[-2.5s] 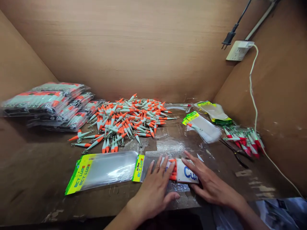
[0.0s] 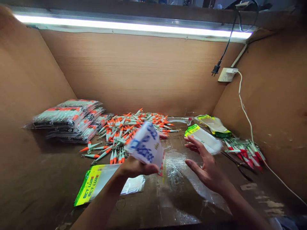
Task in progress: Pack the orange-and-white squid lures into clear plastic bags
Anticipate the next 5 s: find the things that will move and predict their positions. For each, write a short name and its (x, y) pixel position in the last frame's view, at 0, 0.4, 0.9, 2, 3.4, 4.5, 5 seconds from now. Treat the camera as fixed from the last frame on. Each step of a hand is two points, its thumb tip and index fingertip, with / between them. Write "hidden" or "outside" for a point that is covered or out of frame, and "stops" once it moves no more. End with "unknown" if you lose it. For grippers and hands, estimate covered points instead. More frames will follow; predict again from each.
clear plastic bag with yellow-green header: (154, 160) (159, 174) (161, 163) (166, 153) (161, 147) (158, 147) (158, 148)
bunch of orange-and-white squid lures: (160, 166) (161, 180) (162, 168) (166, 153) (161, 149) stops
white card with blue lettering: (146, 146) (160, 153) (166, 136) (176, 130) stops
left hand: (161, 166)/(161, 142) (159, 168)/(172, 150) (159, 163)/(170, 147) (173, 166)/(171, 148) (170, 158)/(168, 148) (163, 148)/(162, 145) (163, 148)/(163, 144)
right hand: (188, 159)/(189, 138) (175, 150)/(171, 133) (175, 128)/(172, 126) (171, 137)/(172, 142) (162, 134)/(165, 141) (168, 131)/(164, 136) (172, 133)/(165, 138)

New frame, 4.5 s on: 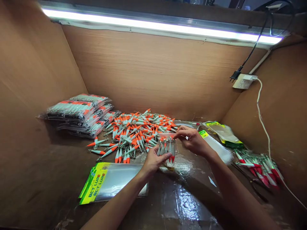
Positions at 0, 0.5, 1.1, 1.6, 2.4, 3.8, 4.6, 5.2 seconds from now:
clear plastic bag with yellow-green header: (166, 151) (167, 153) (166, 151) (167, 157) (164, 148) (161, 146) (168, 151) (168, 155)
bunch of orange-and-white squid lures: (166, 152) (167, 153) (166, 152) (168, 157) (165, 147) (161, 147) (168, 151) (170, 154)
left hand: (172, 153)/(170, 150) (173, 153)/(171, 148) (172, 155)/(170, 148) (172, 155)/(171, 151) (165, 146)/(165, 145) (161, 144)/(161, 142) (166, 149)/(164, 151) (166, 149)/(164, 151)
right hand: (179, 136)/(174, 141) (182, 138)/(175, 143) (179, 137)/(170, 137) (180, 139)/(171, 141) (175, 133)/(173, 129) (164, 144)/(167, 145) (175, 133)/(173, 126) (177, 137)/(169, 138)

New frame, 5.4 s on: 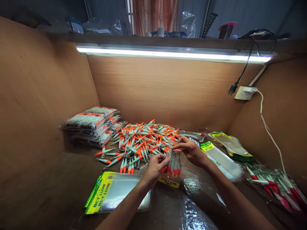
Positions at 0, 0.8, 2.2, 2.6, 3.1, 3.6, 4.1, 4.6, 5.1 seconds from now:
clear plastic bag with yellow-green header: (172, 165) (176, 168) (173, 172) (170, 168) (172, 169) (172, 168) (170, 166) (174, 175) (169, 169)
bunch of orange-and-white squid lures: (173, 164) (176, 167) (173, 171) (170, 167) (172, 168) (173, 167) (171, 166) (174, 173) (169, 168)
left hand: (170, 159)/(167, 162) (175, 167)/(170, 167) (178, 171)/(177, 170) (176, 166)/(175, 167) (178, 169)/(175, 164) (174, 163)/(173, 165) (172, 161)/(172, 161) (181, 175)/(178, 167) (177, 170)/(174, 165)
right hand: (180, 147)/(172, 149) (182, 148)/(174, 151) (175, 150)/(171, 148) (177, 152)/(174, 152) (178, 155)/(178, 156) (179, 153)/(180, 155) (179, 153)/(177, 153) (178, 158)/(180, 159) (178, 158)/(179, 161)

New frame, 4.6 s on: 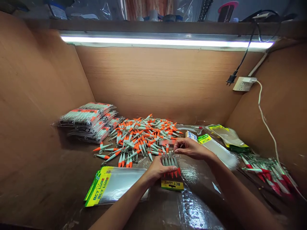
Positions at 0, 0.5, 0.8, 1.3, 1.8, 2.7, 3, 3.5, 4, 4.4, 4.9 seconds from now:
clear plastic bag with yellow-green header: (171, 167) (166, 162) (164, 161) (164, 162) (165, 164) (167, 162) (167, 160) (168, 160) (169, 161) (168, 161) (173, 162)
bunch of orange-and-white squid lures: (171, 166) (166, 161) (165, 161) (164, 161) (166, 162) (167, 162) (167, 158) (169, 159) (170, 160) (169, 160) (173, 162)
left hand: (177, 168)/(175, 159) (174, 163)/(171, 158) (171, 162)/(169, 157) (172, 161)/(169, 156) (173, 162)/(169, 160) (175, 164)/(172, 165) (173, 160)/(170, 161) (170, 156)/(171, 154) (167, 153)/(167, 155) (166, 152)/(166, 155) (171, 160)/(171, 157)
right hand: (174, 152)/(176, 153) (175, 152)/(176, 154) (173, 152)/(174, 152) (173, 150)/(173, 151) (173, 148)/(173, 150) (173, 148)/(174, 150) (173, 146)/(175, 149) (175, 143)/(172, 144) (176, 144)/(169, 145) (176, 145)/(169, 146) (174, 141)/(171, 131)

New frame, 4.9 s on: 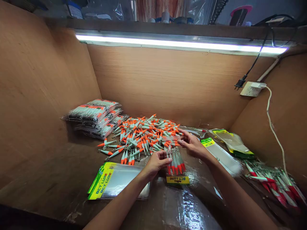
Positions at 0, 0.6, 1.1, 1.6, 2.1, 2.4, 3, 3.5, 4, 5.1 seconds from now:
clear plastic bag with yellow-green header: (176, 163) (172, 158) (171, 162) (172, 163) (172, 161) (171, 163) (172, 163) (174, 164) (171, 166) (173, 179)
bunch of orange-and-white squid lures: (175, 162) (172, 158) (171, 161) (172, 161) (172, 160) (171, 162) (172, 161) (174, 163) (171, 164) (173, 178)
right hand: (178, 142)/(175, 132) (175, 144)/(173, 145) (175, 159)/(177, 161) (176, 159)/(178, 163) (177, 161)/(177, 158) (176, 164)/(176, 162) (176, 163)/(175, 161) (178, 162)/(179, 164) (180, 158)/(178, 155) (179, 162)/(179, 164)

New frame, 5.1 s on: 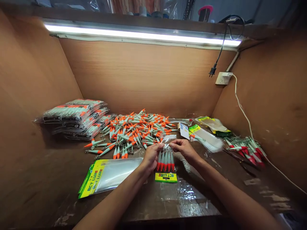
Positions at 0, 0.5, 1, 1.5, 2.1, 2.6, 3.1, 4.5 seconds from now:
clear plastic bag with yellow-green header: (166, 161) (166, 163) (168, 172) (174, 167) (178, 175) (175, 174) (174, 180) (66, 167)
bunch of orange-and-white squid lures: (166, 160) (166, 161) (168, 170) (173, 163) (176, 171) (174, 172) (173, 177) (62, 167)
left hand: (165, 144)/(165, 147) (166, 144)/(168, 143) (169, 150)/(174, 148) (166, 143)/(168, 140) (172, 152)/(172, 151) (175, 166)/(175, 144) (175, 169)/(178, 164) (60, 155)/(40, 150)
right hand: (170, 144)/(170, 147) (169, 143)/(165, 137) (170, 143)/(169, 146) (215, 133)/(209, 129) (177, 153)/(176, 153) (180, 156)/(178, 157) (183, 164)/(177, 163) (185, 135)/(184, 130)

